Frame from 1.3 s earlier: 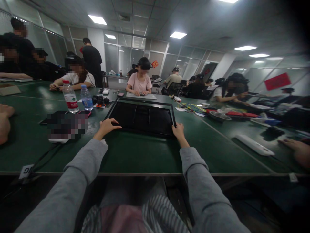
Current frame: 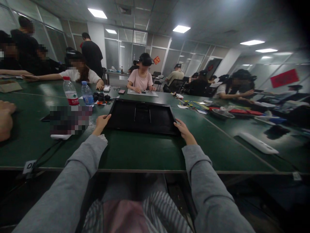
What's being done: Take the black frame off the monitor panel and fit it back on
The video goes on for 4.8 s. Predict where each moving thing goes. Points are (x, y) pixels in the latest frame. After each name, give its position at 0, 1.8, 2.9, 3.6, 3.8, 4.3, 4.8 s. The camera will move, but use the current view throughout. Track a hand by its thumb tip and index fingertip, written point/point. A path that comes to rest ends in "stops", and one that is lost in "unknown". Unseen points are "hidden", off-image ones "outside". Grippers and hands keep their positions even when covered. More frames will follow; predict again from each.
black monitor frame: (143, 116) (164, 115) (216, 113) (159, 105) (153, 104) (139, 114) (142, 117)
black monitor back panel: (143, 116) (164, 116) (210, 124) stops
left hand: (111, 115)/(109, 117) (109, 117)/(108, 114) (109, 117)/(109, 114) (108, 113)/(104, 110) (111, 114)/(107, 111) (109, 117)/(109, 119) (112, 120)/(111, 120)
right hand: (173, 123)/(173, 119) (186, 123)/(189, 117) (191, 118)/(200, 108) (183, 116)/(191, 109) (185, 117)/(192, 111) (172, 124)/(173, 119) (175, 127)/(173, 122)

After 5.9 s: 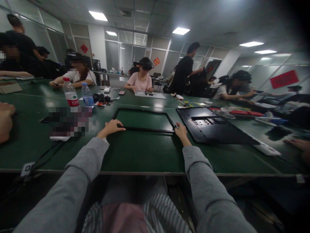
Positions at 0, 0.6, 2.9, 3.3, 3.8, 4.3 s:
black monitor frame: (144, 120) (144, 120) (148, 104) (146, 112) (143, 116) (141, 116)
black monitor back panel: (210, 125) (210, 125) (210, 125) (210, 125) (210, 125) (141, 116)
left hand: (127, 129)/(122, 127) (125, 127)/(122, 125) (122, 118)/(118, 117) (124, 124)/(120, 122) (123, 126)/(119, 127) (111, 119)/(111, 118)

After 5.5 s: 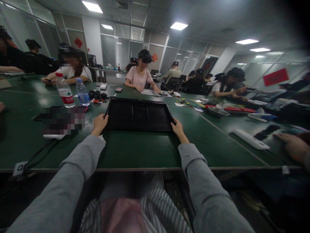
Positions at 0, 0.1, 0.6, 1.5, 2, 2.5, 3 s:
black monitor frame: (139, 114) (139, 114) (139, 114) (152, 114) (195, 116) (210, 116) (173, 102)
black monitor back panel: (139, 115) (139, 114) (139, 115) (152, 115) (195, 117) (206, 120) (206, 120)
left hand: (107, 115)/(107, 116) (107, 116)/(107, 116) (107, 115)/(106, 115) (105, 114)/(99, 109) stops

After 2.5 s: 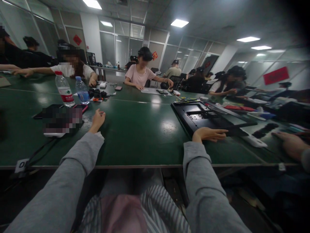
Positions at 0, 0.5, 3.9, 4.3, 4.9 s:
black monitor frame: (208, 115) (172, 102) (141, 100) (136, 81) (138, 80)
black monitor back panel: (203, 120) (203, 120) hidden (199, 119) (154, 111)
left hand: (104, 114)/(99, 109) (104, 114)/(99, 109) (120, 116)/(115, 116) (114, 109)/(111, 113) (114, 108)/(110, 111)
right hand: (213, 131)/(228, 128) (186, 114)/(193, 106) unknown

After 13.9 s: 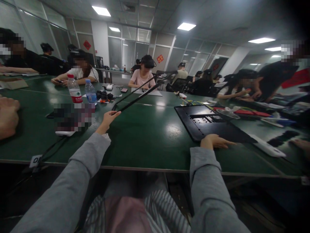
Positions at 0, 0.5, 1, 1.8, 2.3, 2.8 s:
black monitor frame: (143, 93) (136, 77) (139, 80) (148, 109) (148, 113) (148, 114)
black monitor back panel: (207, 123) (201, 120) (178, 118) (148, 115) stops
left hand: (122, 112)/(118, 113) (117, 107)/(113, 111) (118, 108)/(114, 111) (126, 120)/(123, 117) (127, 123)/(126, 121) (120, 116)/(118, 112)
right hand: (203, 122)/(217, 117) (199, 130)/(216, 133) unknown

